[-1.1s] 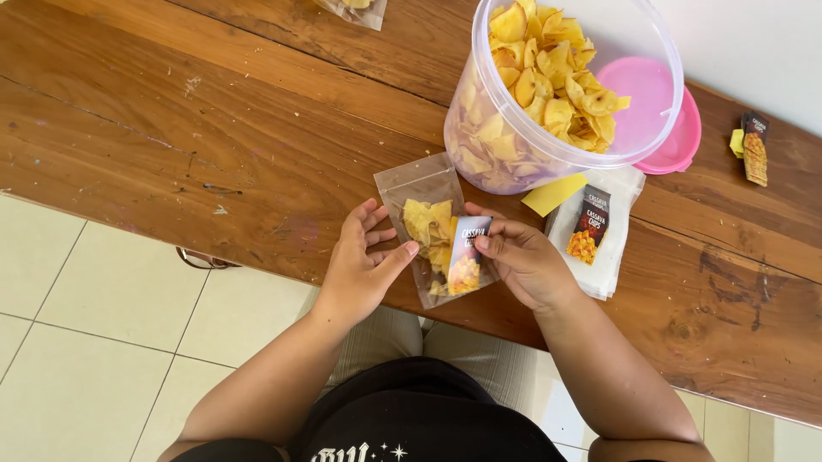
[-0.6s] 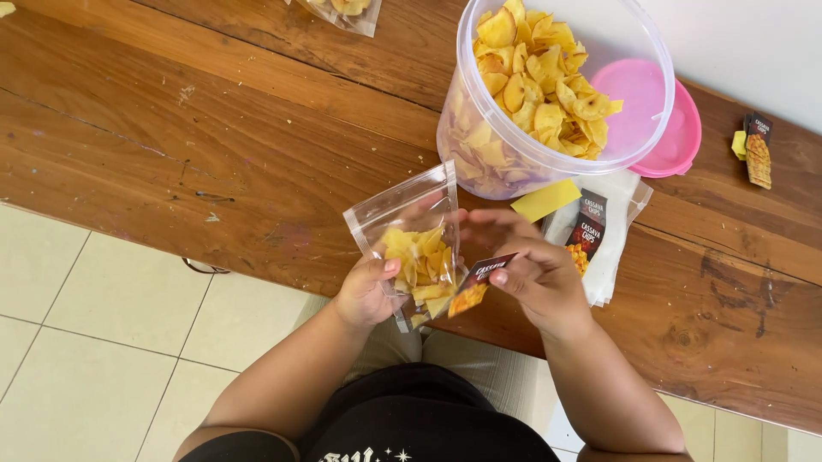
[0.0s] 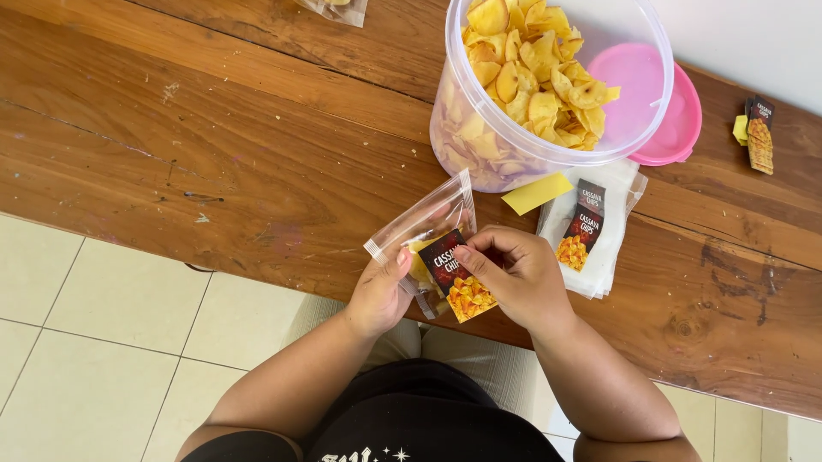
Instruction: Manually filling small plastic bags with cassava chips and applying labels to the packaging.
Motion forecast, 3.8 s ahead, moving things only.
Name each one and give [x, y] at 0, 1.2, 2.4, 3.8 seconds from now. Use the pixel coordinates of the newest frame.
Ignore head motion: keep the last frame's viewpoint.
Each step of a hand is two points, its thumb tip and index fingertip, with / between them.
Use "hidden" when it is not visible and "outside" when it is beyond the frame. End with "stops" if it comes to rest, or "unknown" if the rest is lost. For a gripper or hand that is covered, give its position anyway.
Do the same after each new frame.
small clear bag of chips: [426, 248] [417, 247] [387, 228] outside
cassava chips label sticker: [457, 275] [443, 266] [410, 241] outside
left hand: [409, 243]/[442, 199] [407, 241]/[431, 199] [337, 221]/[382, 186] outside
right hand: [457, 250]/[461, 267] [425, 312]/[439, 231] [412, 348]/[409, 253] outside

